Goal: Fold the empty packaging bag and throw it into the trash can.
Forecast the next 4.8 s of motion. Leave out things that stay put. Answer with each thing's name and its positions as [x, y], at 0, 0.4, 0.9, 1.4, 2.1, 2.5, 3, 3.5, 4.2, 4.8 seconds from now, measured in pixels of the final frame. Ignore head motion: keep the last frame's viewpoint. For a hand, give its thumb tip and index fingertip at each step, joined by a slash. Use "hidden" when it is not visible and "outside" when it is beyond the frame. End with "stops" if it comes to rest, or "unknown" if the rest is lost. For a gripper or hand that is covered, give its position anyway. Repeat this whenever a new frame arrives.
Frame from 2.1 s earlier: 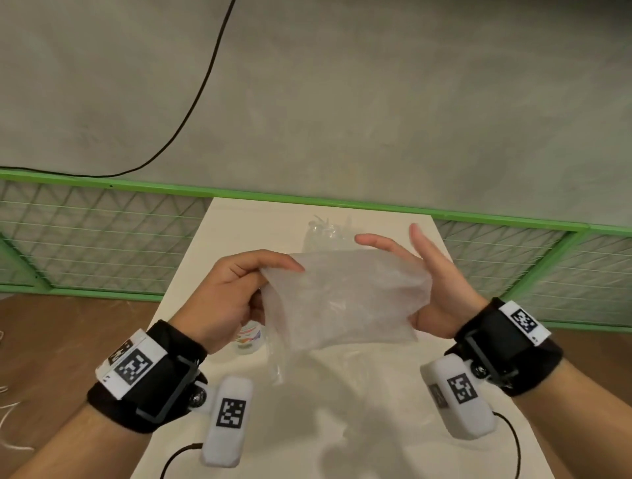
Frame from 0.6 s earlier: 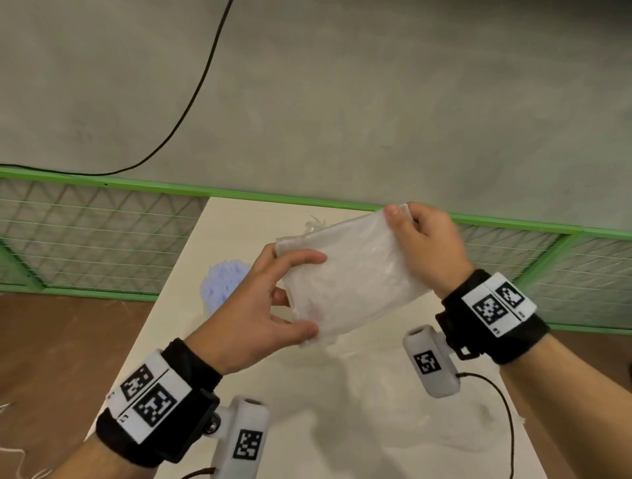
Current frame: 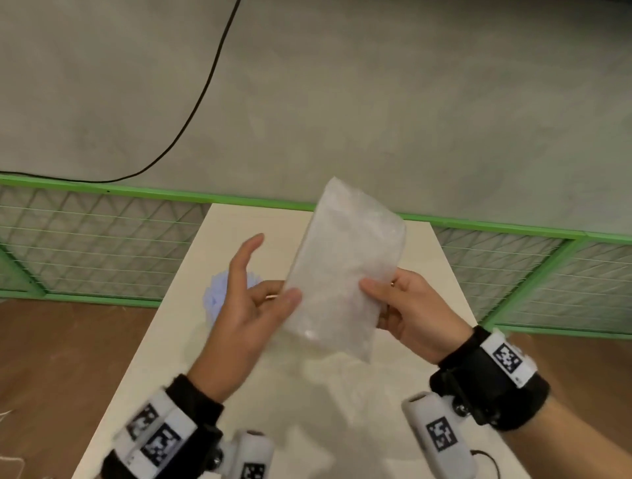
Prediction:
translucent plastic packaging bag: [344, 269] [354, 330] [344, 310] [352, 326] [282, 382] [308, 338] [281, 305] [264, 283] [245, 308] [231, 251]
translucent plastic packaging bag: [380, 395] [380, 395] [380, 395] [380, 395] [398, 389] [382, 340] [348, 306] [340, 293] [336, 342] [319, 293]
left hand: [300, 299]/[271, 233] [286, 306]/[315, 310] [328, 317]/[340, 299] [347, 349]/[352, 305] [292, 404]/[293, 383] [338, 381]/[339, 353] [302, 309]/[321, 312] [295, 293]/[300, 283] [266, 279]/[279, 276] [262, 254]/[246, 237]
right hand: [364, 282]/[345, 274] [382, 308]/[367, 294] [369, 298]/[372, 268] [379, 289]/[380, 282] [417, 401]/[421, 408] [436, 302]/[428, 289] [399, 297]/[384, 286] [392, 291]/[387, 291] [410, 263]/[401, 265] [406, 256]/[392, 234]

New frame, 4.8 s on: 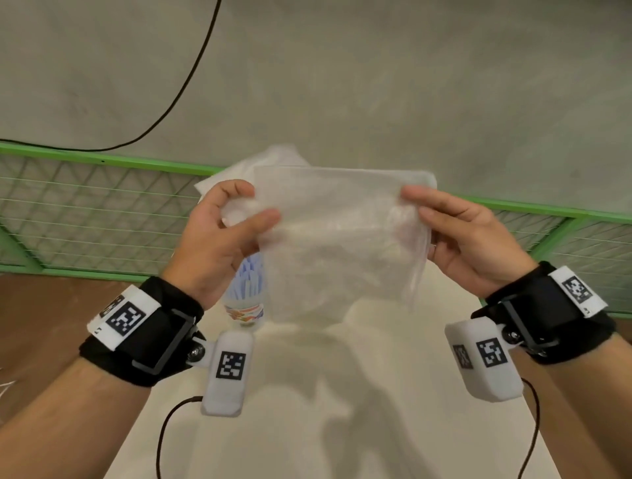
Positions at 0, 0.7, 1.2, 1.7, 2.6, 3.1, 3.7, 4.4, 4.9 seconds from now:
translucent plastic packaging bag: [242, 207] [255, 225] [267, 217] [271, 229] [326, 204] [336, 206] [331, 213] [343, 269] [328, 245]
translucent plastic packaging bag: [341, 242] [358, 208] [361, 200] [360, 220] [371, 200] [387, 245] [384, 230] [377, 269] [370, 255]
left hand: [275, 211]/[257, 194] [286, 248]/[280, 244] [321, 235]/[328, 242] [317, 269]/[323, 243] [362, 251]/[357, 208] [371, 260]/[395, 206] [361, 240]/[379, 231] [349, 219]/[373, 242] [354, 258]/[347, 250]
right hand: [422, 217]/[408, 193] [417, 259]/[413, 169] [415, 253]/[414, 167] [417, 238]/[414, 181] [398, 246]/[377, 171] [381, 226]/[382, 155] [370, 247]/[373, 179] [368, 266]/[351, 245] [429, 286]/[382, 237]

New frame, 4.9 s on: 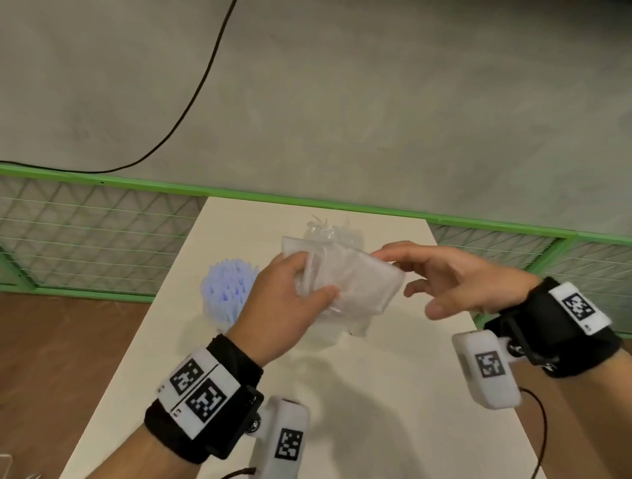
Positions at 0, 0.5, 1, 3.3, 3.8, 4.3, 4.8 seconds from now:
translucent plastic packaging bag: [316, 272] [329, 277] [316, 277] hidden hidden hidden hidden
translucent plastic packaging bag: [354, 284] [351, 283] [319, 278] hidden hidden hidden hidden
left hand: [342, 284]/[336, 276] [349, 290]/[352, 266] [305, 289]/[320, 241] unknown
right hand: [414, 313]/[370, 263] [354, 253]/[363, 255] [338, 222]/[327, 244] unknown

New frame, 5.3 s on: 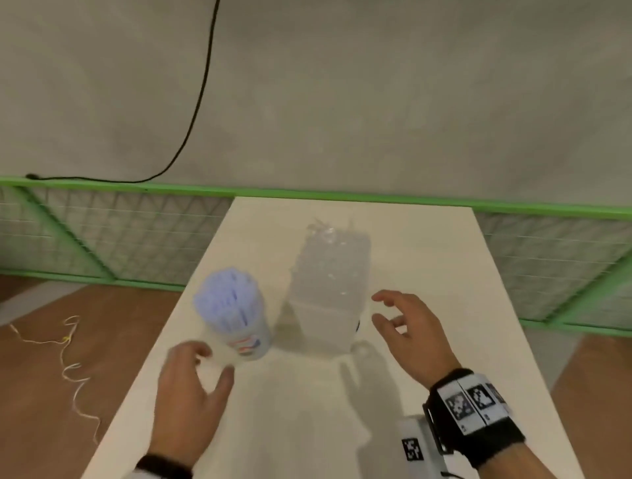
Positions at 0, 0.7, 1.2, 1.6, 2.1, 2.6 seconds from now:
cup of blue straws: [234, 312] [289, 302] [304, 266] [313, 214] [318, 195] [318, 195]
clear container of wrapped straws: [330, 286] [372, 293] [388, 269] [375, 209] [370, 189] [370, 190]

